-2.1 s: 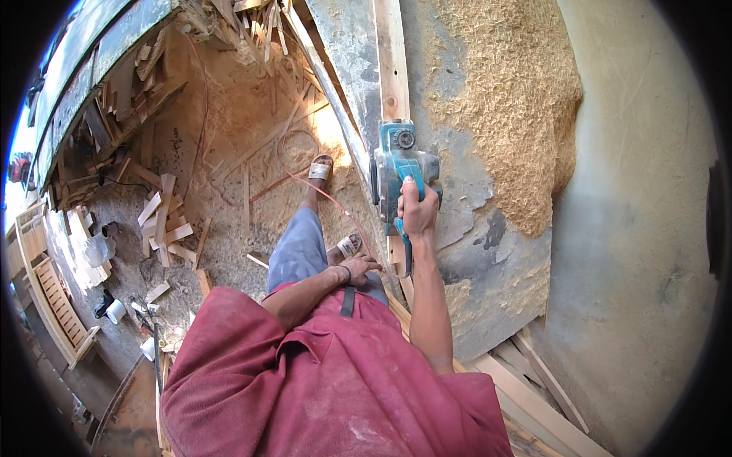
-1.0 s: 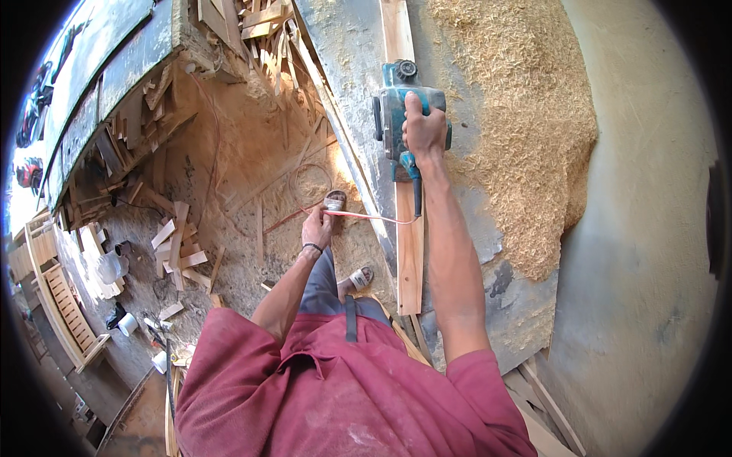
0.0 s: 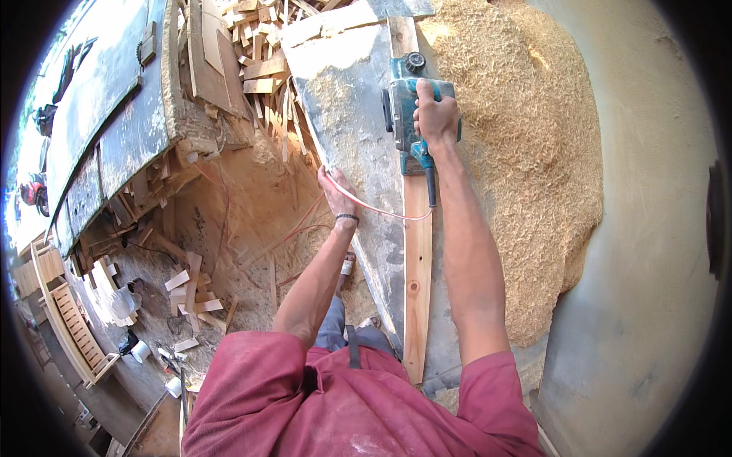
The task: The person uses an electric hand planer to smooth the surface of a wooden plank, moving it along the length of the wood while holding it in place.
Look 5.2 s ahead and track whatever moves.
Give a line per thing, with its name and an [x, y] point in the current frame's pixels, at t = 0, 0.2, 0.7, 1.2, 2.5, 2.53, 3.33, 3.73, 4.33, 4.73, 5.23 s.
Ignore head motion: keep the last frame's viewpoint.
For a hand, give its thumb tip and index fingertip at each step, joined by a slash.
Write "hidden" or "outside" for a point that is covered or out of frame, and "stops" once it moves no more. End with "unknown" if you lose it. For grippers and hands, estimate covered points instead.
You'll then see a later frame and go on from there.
teal electric hand planer: [419, 112] [417, 87] [407, 36] [399, 16] [403, 36] [403, 38] [420, 166] [422, 199] [412, 83] [407, 48] [392, 22]
long pale wooden plank: [417, 200] [417, 200] [417, 200] [417, 200] [424, 170] [424, 170] [423, 196] [422, 175] [418, 178] [419, 167] [414, 152]
orange power cord: [372, 208] [370, 198] [370, 167] [369, 154] [353, 160] [353, 160] [360, 241] [382, 300] [379, 233] [384, 211] [379, 199]
left hand: [335, 170]/[322, 165] [340, 170]/[328, 170] [352, 172]/[325, 170] [353, 176]/[329, 171] [438, 295]/[450, 267] [438, 294]/[449, 267] [442, 318]/[449, 311] [435, 330]/[442, 324] [433, 336]/[439, 330] [432, 336]/[438, 330] [434, 331]/[443, 322]
right hand: [420, 82]/[418, 104] [419, 56]/[418, 78] [406, 5]/[407, 25] outside/[403, 4] outside/[407, 19] [406, 1]/[407, 21] [432, 143]/[428, 163] [431, 191]/[423, 210] [414, 54]/[414, 78] [405, 13]/[407, 37] outside/[398, 10]

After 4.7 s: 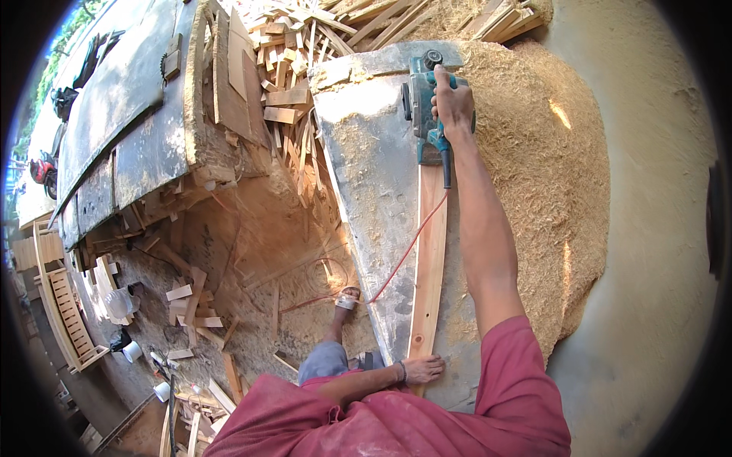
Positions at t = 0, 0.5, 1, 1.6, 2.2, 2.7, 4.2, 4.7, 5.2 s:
teal electric hand planer: [435, 105] [422, 73] [456, 216] [432, 426] [415, 451] [425, 446] [420, 439] [405, 430] [408, 421]
long pale wooden plank: [432, 217] [429, 208] [426, 275] [422, 345] [424, 330] [401, 311] [412, 266] [407, 257] [410, 241]
orange power cord: [398, 267] [393, 251] [386, 300] [359, 376] [377, 444] [380, 438] [378, 418] [374, 401] [375, 395]
left hand: [430, 377]/[437, 372] [433, 373]/[442, 365] [436, 368]/[449, 358] [365, 410]/[367, 404] [428, 365]/[403, 346] [406, 369]/[391, 351] [421, 349]/[404, 326] [418, 332]/[418, 305] [408, 329]/[419, 310]
right hand: [436, 68]/[435, 93] [424, 33]/[428, 61] [487, 190]/[478, 203] [446, 427]/[438, 424] [426, 453]/[420, 450] [438, 452]/[430, 447] [424, 446]/[416, 447] [403, 444]/[401, 445] [407, 435]/[405, 437]

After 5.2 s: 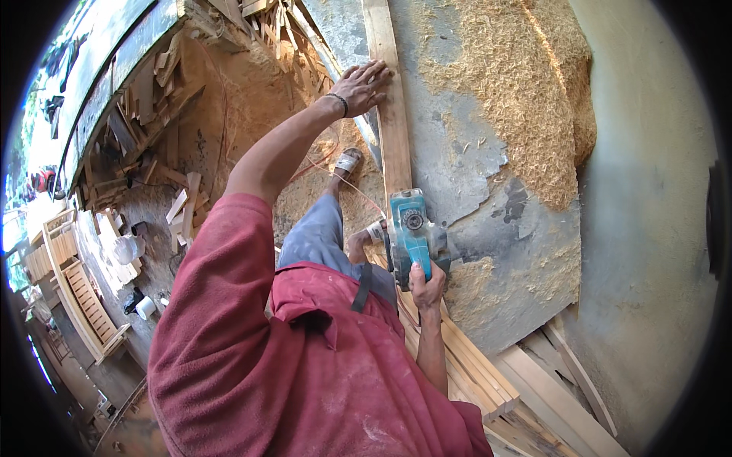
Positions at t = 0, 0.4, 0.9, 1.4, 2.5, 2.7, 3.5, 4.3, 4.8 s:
teal electric hand planer: [414, 238] [415, 217] [410, 168] [399, 80] outside outside outside [430, 117] [406, 262]
orange power cord: [360, 192] [358, 183] [363, 173] [400, 261] [356, 51] [358, 39] [353, 3] [358, 201] [351, 259]
left hand: [382, 94]/[388, 70] [371, 86]/[385, 67] [341, 159]/[346, 153] [392, 284]/[393, 282] [310, 21]/[314, 28] [309, 20]/[315, 28] [323, 14]/[314, 21] [319, 156]/[316, 151] [331, 224]/[330, 222]
right hand: [416, 262]/[415, 273] [418, 239]/[417, 253] [415, 180]/[411, 196] [401, 66]/[397, 89] outside outside outside [447, 117]/[439, 134] [400, 282]/[402, 287]

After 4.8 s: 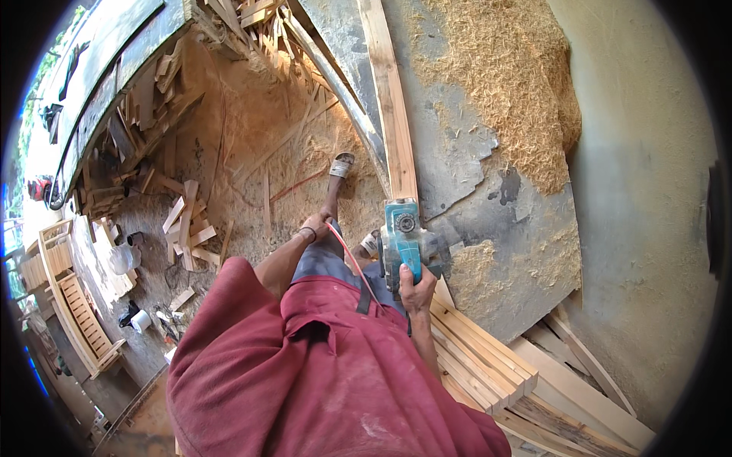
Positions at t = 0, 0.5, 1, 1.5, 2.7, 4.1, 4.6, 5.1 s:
teal electric hand planer: [408, 244] [406, 224] [405, 185] [394, 107] outside outside [385, 0] [453, 213]
orange power cord: [351, 257] [345, 270] [350, 265] [350, 243] [356, 102] [344, 23] [356, 68] [351, 226]
left hand: [330, 221]/[329, 221] [315, 233]/[315, 232] [312, 223]/[312, 223] [309, 211]/[308, 213] [318, 150]/[316, 154] [316, 12]/[301, 15] [317, 19]/[304, 16] [359, 153]/[345, 138]
right hand: [404, 263]/[406, 271] [402, 240]/[406, 247] [401, 191]/[405, 198] [391, 99]/[394, 117] outside outside outside/[403, 2] [485, 199]/[471, 207]

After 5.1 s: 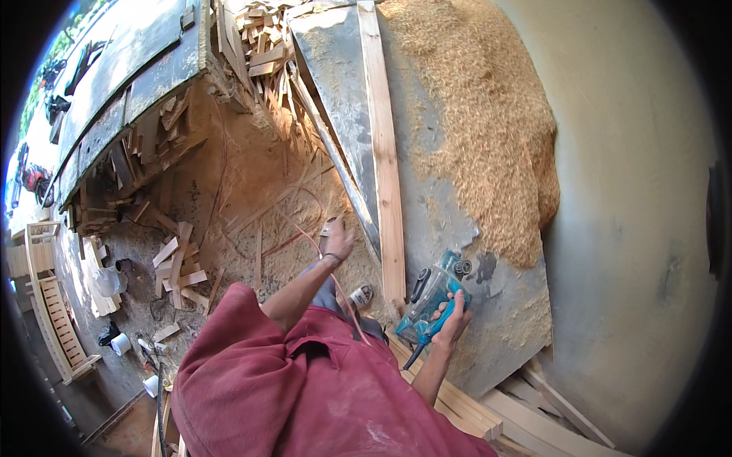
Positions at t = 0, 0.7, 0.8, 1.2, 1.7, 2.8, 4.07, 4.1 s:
teal electric hand planer: [435, 299] [433, 324] [421, 319] [404, 309] [406, 282] [396, 163] [376, 32] [377, 29]
orange power cord: [343, 297] [348, 288] [349, 292] [360, 299] [356, 275] [364, 264] [354, 120] [353, 119]
left hand: [353, 232]/[341, 216] [339, 251]/[327, 239] [318, 266]/[312, 260] [299, 295]/[297, 295] [307, 286]/[305, 284] [345, 275]/[345, 270] [317, 98]/[309, 103] [317, 99]/[309, 104]
right hand: [462, 289]/[450, 294] [439, 328]/[431, 335] [425, 329]/[420, 338] [405, 322]/[404, 331] [406, 292]/[406, 303] [397, 147]/[395, 165] [378, 15]/[381, 28] [378, 12]/[381, 26]

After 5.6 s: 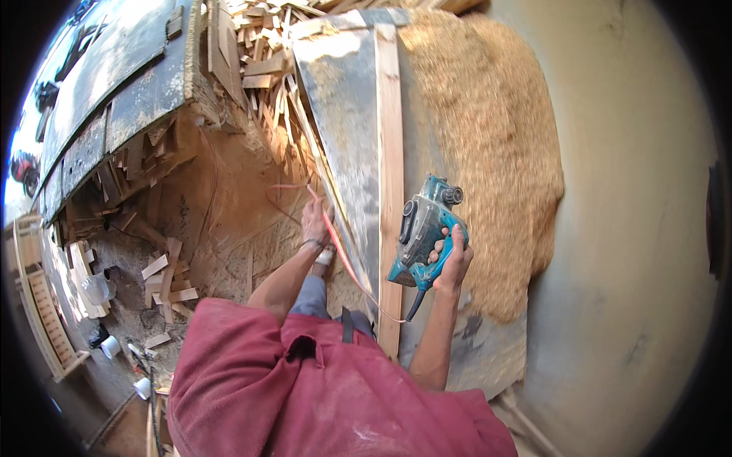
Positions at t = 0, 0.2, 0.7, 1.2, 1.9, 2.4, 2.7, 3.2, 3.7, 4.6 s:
teal electric hand planer: [430, 234] [438, 310] [441, 373] [456, 342] stops
long pale wooden plank: [391, 171] [391, 171] [374, 183] [332, 194] [358, 201] [386, 262] [357, 320] [326, 410] [283, 456] [388, 403]
orange power cord: [347, 263] [332, 330] [366, 380] [393, 409] stops
left hand: [330, 211]/[320, 199] [317, 294]/[317, 282] [396, 314]/[367, 294] [343, 341]/[349, 316] [374, 345]/[380, 344] [375, 223]/[371, 220] [378, 202]/[396, 222] [391, 381]/[391, 388] [327, 438]/[313, 439] [341, 261]/[336, 257]
right hand: [458, 225]/[446, 232] [455, 305]/[446, 308] [446, 368]/[442, 375] [461, 348]/[460, 349] [410, 366]/[404, 350] [409, 445]/[418, 437] outside outside unknown

